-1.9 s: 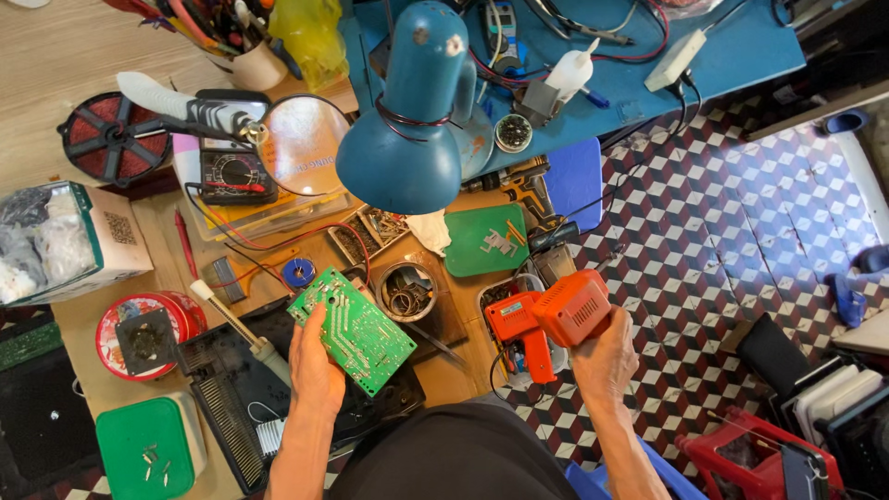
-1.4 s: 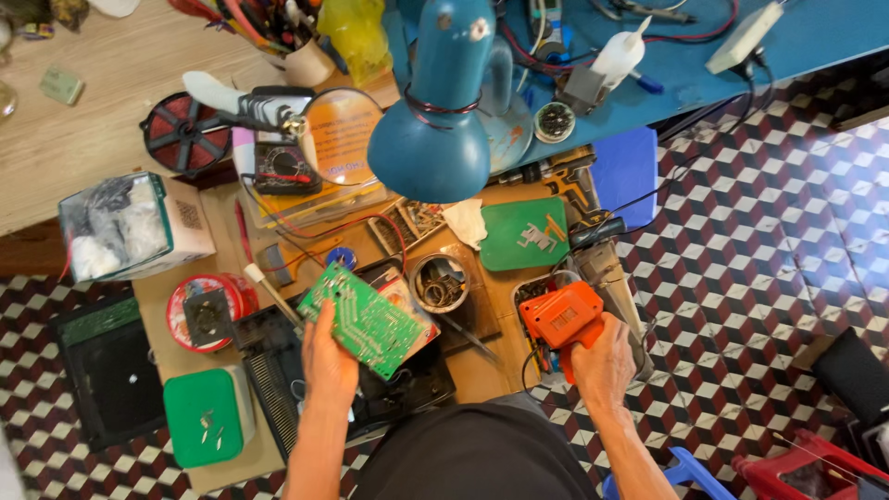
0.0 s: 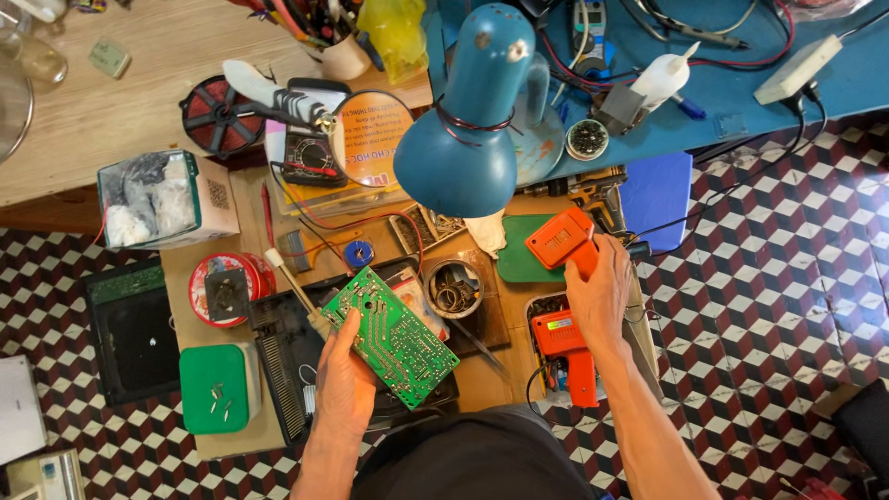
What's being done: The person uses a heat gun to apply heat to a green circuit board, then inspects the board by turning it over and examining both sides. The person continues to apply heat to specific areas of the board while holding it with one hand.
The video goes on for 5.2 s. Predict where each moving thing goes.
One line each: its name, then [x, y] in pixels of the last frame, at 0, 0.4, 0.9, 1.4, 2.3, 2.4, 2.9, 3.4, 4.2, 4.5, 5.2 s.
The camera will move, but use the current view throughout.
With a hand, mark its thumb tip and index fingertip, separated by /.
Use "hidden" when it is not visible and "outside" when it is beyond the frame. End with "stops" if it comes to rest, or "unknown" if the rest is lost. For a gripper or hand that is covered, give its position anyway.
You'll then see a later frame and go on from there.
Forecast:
green circuit board: [392, 337] [450, 303] [467, 285] [466, 288] [468, 277] [467, 280] [461, 278] [461, 278] [461, 283] [473, 301] [490, 306]
red-orange soldering gun with label: [563, 335] [563, 335] [563, 335] [563, 335] [563, 335] [563, 335] [563, 339] [592, 373] [737, 462] [725, 338] [700, 250]
left hand: [353, 315]/[361, 301] [415, 288]/[416, 270] [438, 273]/[434, 266] [438, 282]/[432, 285] [438, 279]/[426, 271] [439, 280]/[427, 272] [413, 313]/[406, 301] [417, 319]/[409, 304] [450, 282]/[454, 295] [456, 304]/[461, 314] [470, 310]/[479, 322]
right hand: [569, 266]/[595, 236] [481, 370]/[447, 363] [493, 339]/[494, 342] [484, 347]/[492, 336] [586, 405]/[602, 392] [579, 390]/[602, 374] [561, 367]/[591, 342] [603, 407]/[604, 396] [638, 405]/[646, 390] [640, 320]/[648, 302] [623, 256]/[628, 246]

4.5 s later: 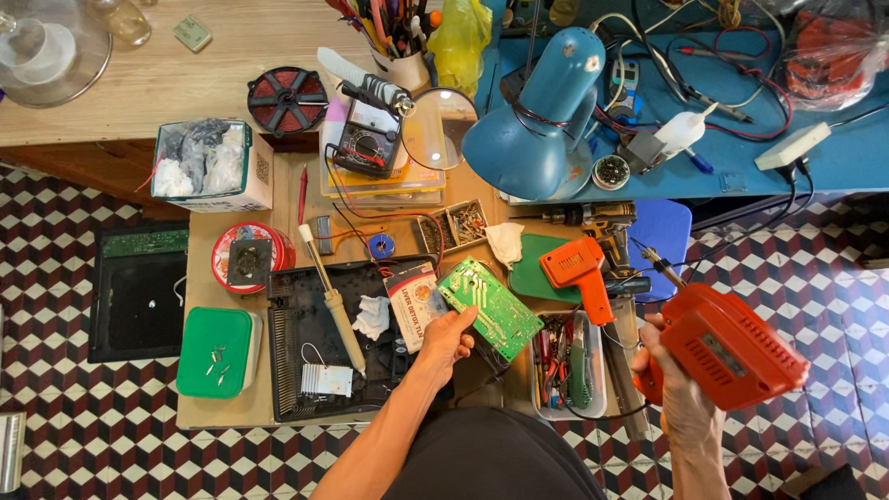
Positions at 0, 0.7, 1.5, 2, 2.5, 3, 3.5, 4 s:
green circuit board: [490, 308] [504, 315] [482, 294] [473, 295] stops
red-orange soldering gun with label: [725, 347] [710, 268] [712, 262] [722, 229] [694, 218] [692, 222] stops
left hand: [474, 309]/[476, 320] [486, 317]/[490, 331] [467, 297]/[462, 314] [457, 295]/[451, 301] [447, 298]/[428, 295] [441, 295]/[425, 293] stops
right hand: [650, 332]/[657, 319] [638, 276]/[642, 269] [643, 276]/[646, 267] [648, 246]/[653, 244] [631, 231]/[630, 249] [630, 233]/[628, 246] stops

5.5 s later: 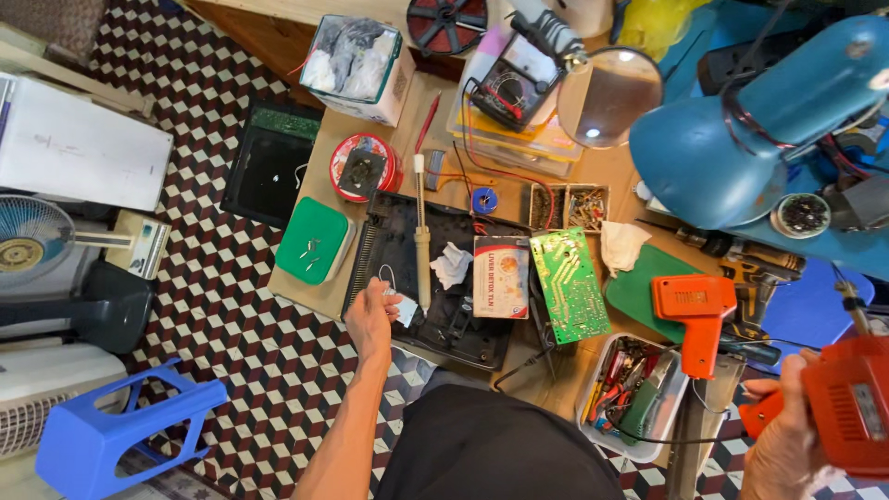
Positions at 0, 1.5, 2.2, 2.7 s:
red-orange soldering gun with label: [850, 410] outside [694, 491] outside
beige desoldering pump: [422, 233] [579, 408] [557, 410] [513, 307]
left hand: [377, 282]/[386, 282] [577, 392]/[562, 380] [570, 440]/[564, 426] [492, 323]/[481, 300]
right hand: [791, 365]/[826, 354] [681, 448]/[672, 421] [624, 434]/[627, 418] [687, 445]/[698, 421]

